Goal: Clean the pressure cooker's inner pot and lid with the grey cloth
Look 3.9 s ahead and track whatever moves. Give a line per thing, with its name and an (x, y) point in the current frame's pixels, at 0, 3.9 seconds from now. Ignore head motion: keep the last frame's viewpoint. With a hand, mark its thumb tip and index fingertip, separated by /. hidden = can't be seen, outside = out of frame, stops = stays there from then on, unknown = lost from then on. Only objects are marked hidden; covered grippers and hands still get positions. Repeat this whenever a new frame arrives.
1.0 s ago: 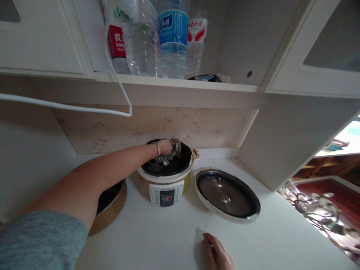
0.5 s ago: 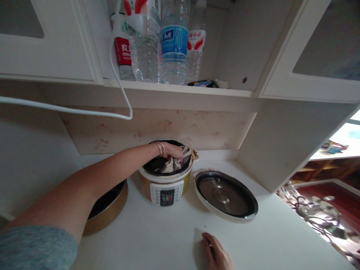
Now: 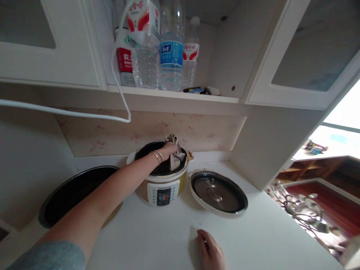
grey patterned cloth: (175, 154) (191, 241)
black and copper inner pot: (78, 195) (164, 154)
left hand: (183, 145)/(182, 145) (142, 164)/(143, 154)
right hand: (198, 235)/(195, 234) (178, 153)/(182, 153)

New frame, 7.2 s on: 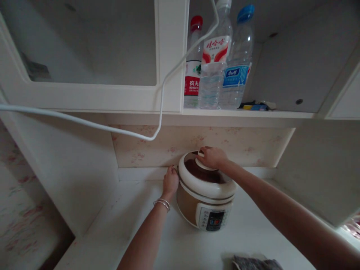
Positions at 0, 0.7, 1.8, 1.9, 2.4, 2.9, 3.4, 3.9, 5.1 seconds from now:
grey patterned cloth: (256, 264) (256, 264) (268, 264) (276, 247) (212, 160) (211, 163) (214, 175) (213, 173) (178, 147)
gold and white pressure cooker body: (205, 203) (203, 203) (203, 201) (204, 202) (204, 202) (202, 202) (198, 204) (210, 210) (206, 201)
left hand: (173, 168)/(175, 165) (173, 168)/(176, 166) (174, 168)/(176, 165) (174, 168)/(176, 165) (174, 168)/(176, 165) (173, 168)/(176, 165) (176, 168)/(177, 165) (231, 175)/(218, 155) (174, 135)/(173, 131)
right hand: (196, 155)/(200, 152) (196, 160)/(197, 156) outside/(270, 252) (278, 241)/(277, 230) (207, 150)/(204, 148) (212, 153)/(211, 148) (196, 180)/(198, 165) (250, 173)/(248, 168) (251, 253)/(246, 253)

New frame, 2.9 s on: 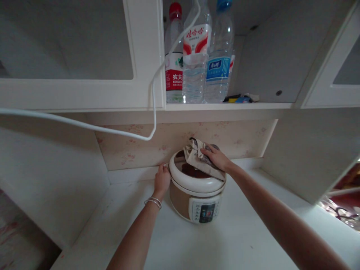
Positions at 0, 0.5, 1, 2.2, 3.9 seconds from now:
grey patterned cloth: (201, 158) (204, 171) (202, 169) (169, 145) (218, 214)
gold and white pressure cooker body: (196, 197) (192, 200) (201, 204) (198, 196) (198, 196)
left hand: (165, 167)/(168, 164) (167, 167)/(169, 164) (219, 169)/(207, 151) (163, 133)/(162, 129) (224, 225)/(239, 225)
right hand: (202, 149)/(201, 143) (186, 177)/(188, 162) (237, 165)/(235, 160) (243, 240)/(238, 240) (243, 249)/(238, 249)

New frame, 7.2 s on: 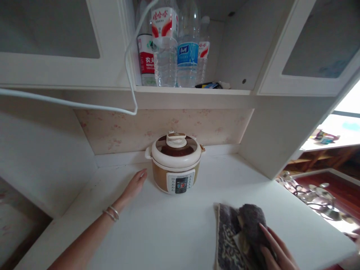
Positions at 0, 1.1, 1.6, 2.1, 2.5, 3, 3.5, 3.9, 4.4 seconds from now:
grey patterned cloth: (242, 236) (235, 217) (238, 219) (241, 221) (243, 223) (240, 223) stops
round pressure cooker lid: (176, 148) (221, 145) (234, 145) stops
gold and white pressure cooker body: (175, 173) (218, 167) (229, 167) stops
left hand: (147, 173)/(148, 170) (205, 173)/(195, 158) (206, 201)/(205, 190) (146, 212)/(148, 211) (149, 215)/(151, 215) (149, 215)/(152, 216) stops

